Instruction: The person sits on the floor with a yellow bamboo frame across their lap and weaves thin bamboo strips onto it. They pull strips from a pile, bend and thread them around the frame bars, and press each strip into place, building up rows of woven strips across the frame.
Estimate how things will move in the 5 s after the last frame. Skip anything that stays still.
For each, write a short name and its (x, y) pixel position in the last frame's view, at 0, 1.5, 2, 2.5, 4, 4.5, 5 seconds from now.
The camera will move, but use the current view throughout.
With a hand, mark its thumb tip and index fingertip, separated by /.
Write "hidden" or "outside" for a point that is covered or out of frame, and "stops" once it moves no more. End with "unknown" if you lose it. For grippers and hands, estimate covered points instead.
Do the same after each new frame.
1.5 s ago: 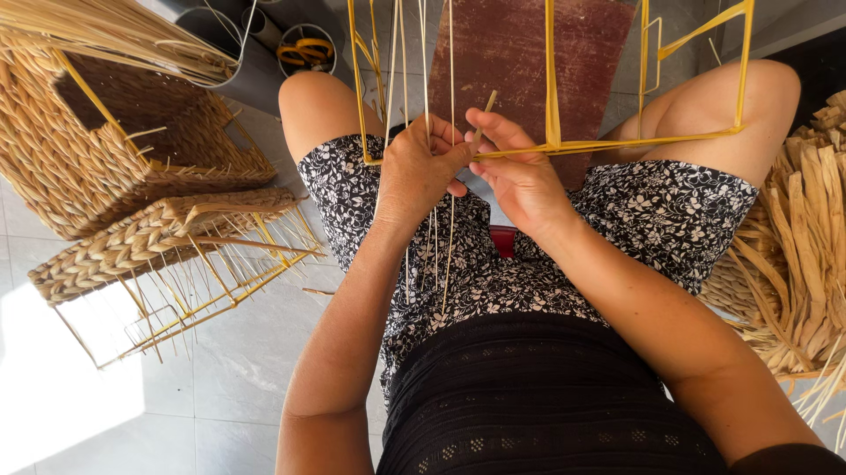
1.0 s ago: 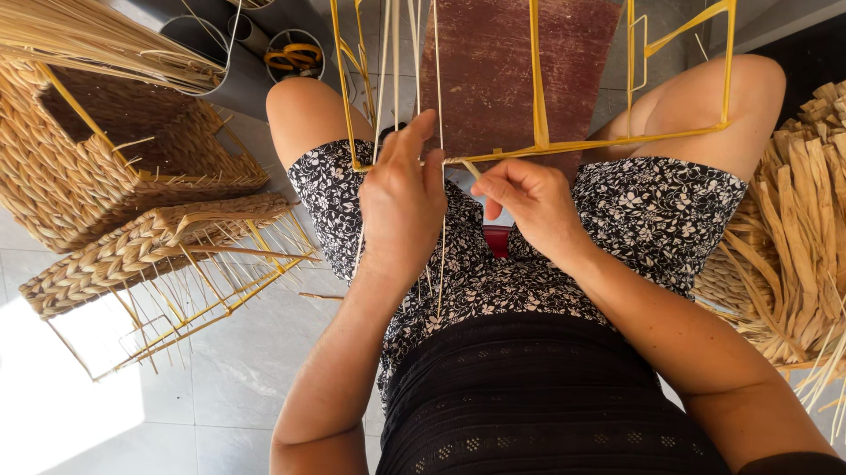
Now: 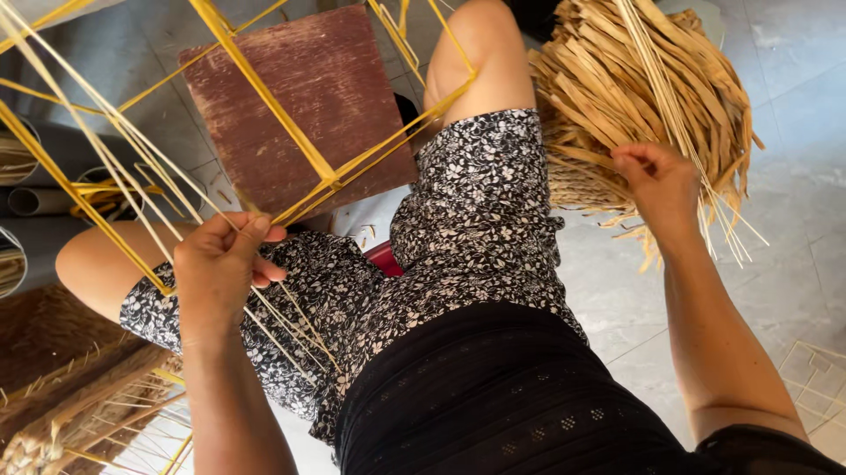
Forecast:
yellow rectangular basket frame: (245, 73) (236, 70) (274, 90) (280, 95) (287, 100) (275, 84) (270, 79)
short tan fiber strip: hidden hidden (258, 180) (259, 183) (260, 188) (280, 206) (291, 206)
thin white bamboo stick: hidden hidden (448, 56) hidden (274, 186) (255, 158) (254, 153)
left hand: (261, 221)/(267, 220) (256, 217)/(263, 214) (271, 201)/(276, 204) (270, 199)/(274, 205) (270, 203)/(268, 207) (270, 200)/(263, 193) (273, 198)/(287, 194)
right hand: (614, 155)/(614, 146) (737, 102)/(740, 101) outside unknown

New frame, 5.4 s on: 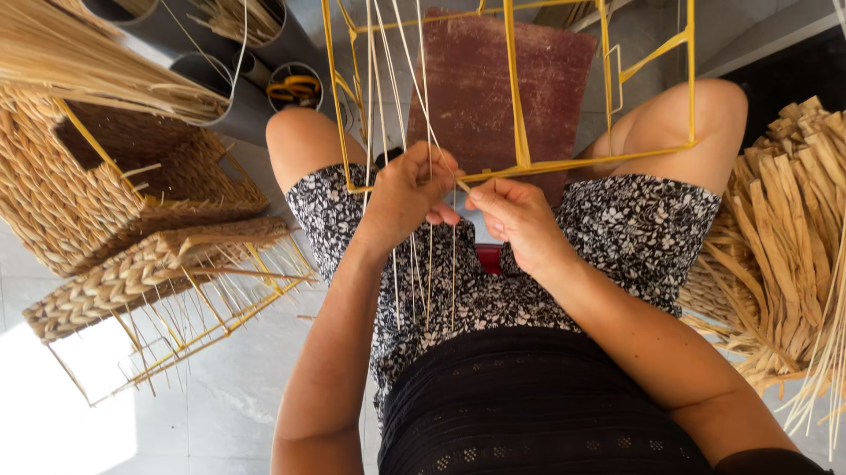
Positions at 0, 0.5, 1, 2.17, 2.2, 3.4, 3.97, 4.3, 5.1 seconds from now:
yellow rectangular basket frame: (512, 59) (504, 51) (504, 51) (511, 38) (511, 43) (513, 71) stops
short tan fiber strip: (467, 189) (460, 165) hidden hidden hidden hidden hidden hidden hidden
thin white bamboo stick: (426, 116) (427, 80) (423, 68) (434, 96) (434, 99) (447, 128) (448, 121) stops
long tan fiber strip: hidden hidden outside (634, 105) (615, 130) (602, 185) (568, 171) (574, 168) (591, 87)
right hand: (477, 190)/(472, 205) (490, 124)/(480, 144) outside (740, 200)/(735, 194) (737, 215)/(732, 209) (554, 189)/(552, 169) (522, 183)/(517, 166) (515, 183)/(511, 163) (464, 157)/(471, 157)

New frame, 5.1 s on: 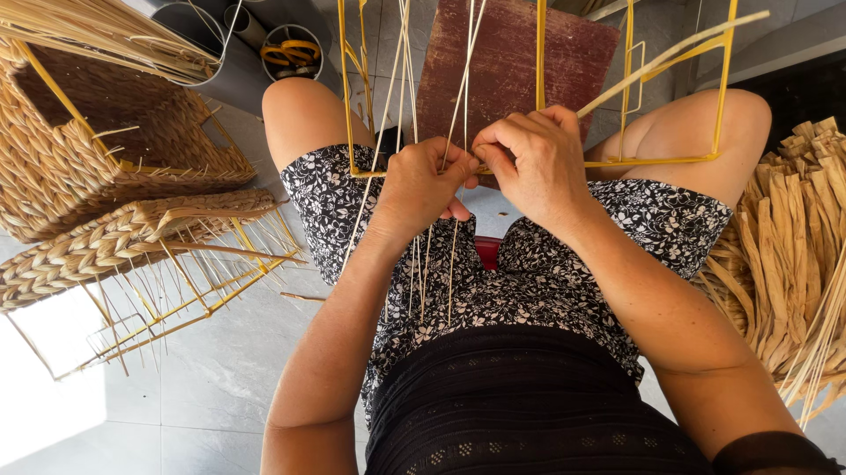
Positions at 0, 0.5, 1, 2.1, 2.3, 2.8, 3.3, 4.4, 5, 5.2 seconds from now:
yellow rectangular basket frame: (539, 55) (540, 58) (540, 57) (539, 59) (539, 58) (539, 61) (542, 62) (563, 24) (570, 8) (563, 48)
thin white bamboo stick: (465, 106) (473, 105) (477, 105) (465, 102) (452, 101) (469, 106) (464, 109) (561, 98) (547, 92) (515, 116)
long tan fiber strip: (621, 87) (605, 70) (519, 65) (501, 227) (515, 182) (506, 73) (502, 201) (604, 217) (582, 214) (560, 225)
left hand: (472, 162)/(466, 172) (470, 158)/(466, 166) (475, 156)/(468, 171) (469, 157)/(468, 160) (475, 169)/(466, 156) (476, 155)/(469, 161) (476, 150)/(478, 167) (263, 197)/(269, 184) (282, 131)/(317, 150) (244, 126)/(273, 144)
right hand: (477, 149)/(484, 149) (504, 155)/(499, 152) (513, 163)/(515, 165) (485, 187)/(476, 196) (512, 144)/(495, 157) (493, 197)/(488, 173) (501, 195)/(492, 214) (596, 104)/(573, 116) (577, 106)/(555, 118) (562, 120)/(540, 126)

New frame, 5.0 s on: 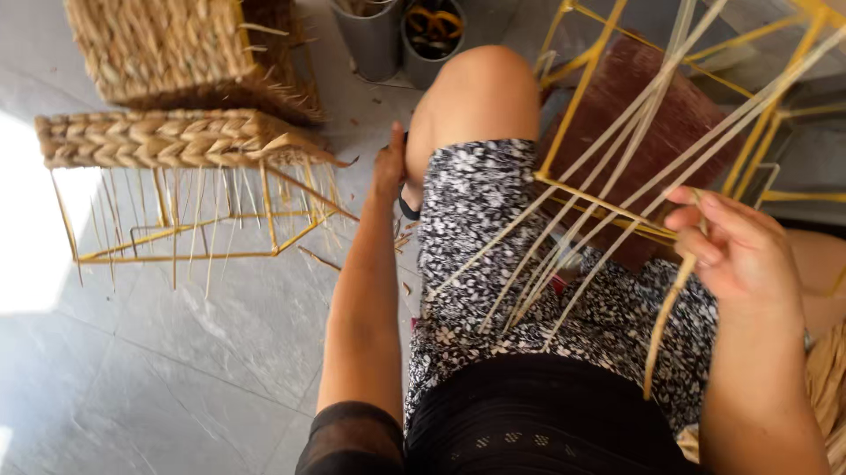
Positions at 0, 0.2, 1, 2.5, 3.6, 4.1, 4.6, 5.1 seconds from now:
yellow rectangular basket frame: (753, 112) (733, 145) (691, 148) (700, 115) (704, 165) (712, 167) (710, 169) (706, 173)
thin white bamboo stick: (687, 174) (652, 184) (624, 159) (654, 113) (641, 164) (643, 171) (640, 171) (637, 175)
long tan fiber strip: (671, 297) (652, 300) (680, 247) (716, 108) (680, 142) (674, 127) (667, 134) (664, 140)
thin white bamboo stick: hidden hidden hidden hidden hidden hidden (684, 172) (665, 180)
left hand: (407, 99)/(424, 130) (397, 84)/(412, 112) (597, 213)/(588, 208) (593, 199)/(578, 205) (619, 207)/(608, 210) (624, 209)/(610, 214) (620, 206)/(609, 208) (620, 208)/(612, 200)
right hand: (713, 199)/(684, 201) (697, 207)/(672, 203) (707, 173)/(668, 162) (820, 457)/(826, 461) unknown

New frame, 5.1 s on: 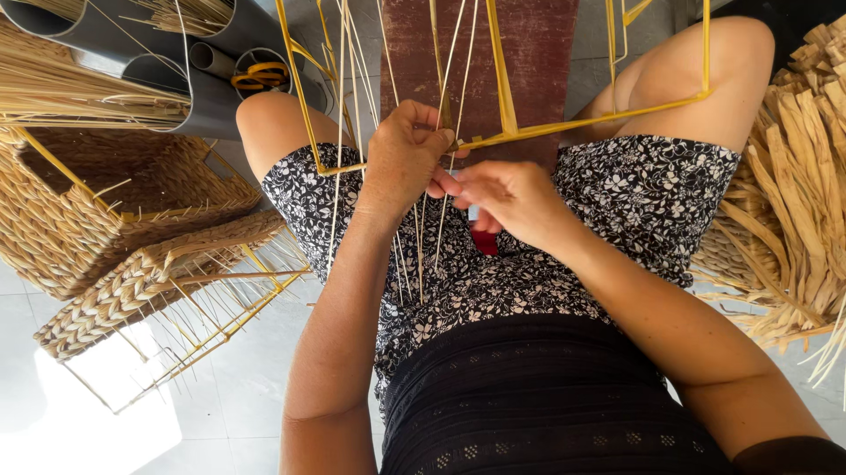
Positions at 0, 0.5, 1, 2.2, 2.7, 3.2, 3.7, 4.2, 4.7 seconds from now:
yellow rectangular basket frame: (497, 46) (498, 52) (496, 42) (492, 27) stops
thin white bamboo stick: (442, 92) (439, 96) (440, 89) (441, 70) (447, 66) (442, 67) (440, 72) (466, 72) (451, 69)
long tan fiber strip: (436, 46) (435, 56) (440, 41) (483, 97) (476, 45) (484, 159) (520, 106) (499, 44) (496, 159)
thin white bamboo stick: (465, 79) (455, 109) (457, 92) (445, 76) (445, 72) (446, 73) (446, 75) (460, 75) (452, 75)
left hand: (448, 131)/(441, 127) (444, 130)/(432, 121) (447, 129)/(458, 126) (462, 136)/(446, 130) (461, 125)/(453, 132) (458, 128)/(460, 141) (474, 135)/(458, 130) (471, 129)/(468, 129) (455, 123)/(465, 127)
right hand: (461, 183)/(454, 191) (457, 207)/(457, 228) (457, 170)/(458, 113) (550, 60)/(492, 79) (485, 171)/(475, 125) (486, 162)/(477, 170) (540, 109)/(506, 118) (496, 175)/(496, 136) (499, 161)/(491, 173)

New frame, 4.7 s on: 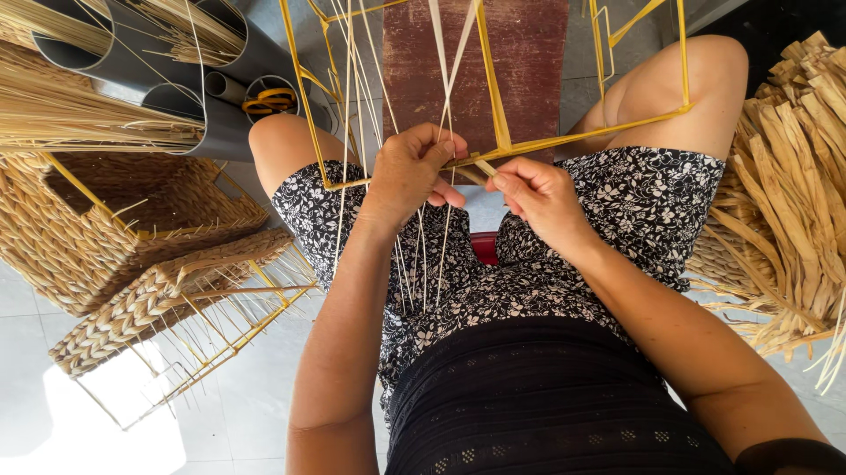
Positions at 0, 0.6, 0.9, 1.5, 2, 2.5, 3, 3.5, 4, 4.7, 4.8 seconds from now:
yellow rectangular basket frame: (488, 53) (488, 51) (486, 48) (485, 46) (486, 50) (484, 45) (478, 27) (479, 35) (464, 41) (466, 22) (465, 22)
thin white bamboo stick: (447, 92) (453, 114) (452, 113) (412, 105) (424, 117) (423, 112) (422, 87) (415, 84) (401, 80) (399, 64) (399, 62)
long tan fiber strip: (492, 174) (514, 187) (516, 182) (520, 176) (521, 183) (518, 178) (513, 174) (533, 186) (509, 45) (454, 75) (454, 72)
thin white bamboo stick: (448, 98) (454, 110) (451, 108) (450, 104) (451, 109) (451, 103) (449, 86) (446, 91) (431, 76) (417, 70) (417, 68)
left hand: (452, 141)/(462, 145) (477, 230)/(480, 217) (489, 230)/(479, 210) (492, 195)/(499, 194) (548, 474)/(585, 455) unknown
right hand: (495, 176)/(487, 187) (497, 121)/(482, 132) (504, 115)/(488, 127) (504, 110)/(487, 123) (503, 113)/(485, 125) (504, 116)/(487, 127) (500, 112)/(484, 123) (504, 110)/(488, 126) (526, 105)/(501, 112) outside outside

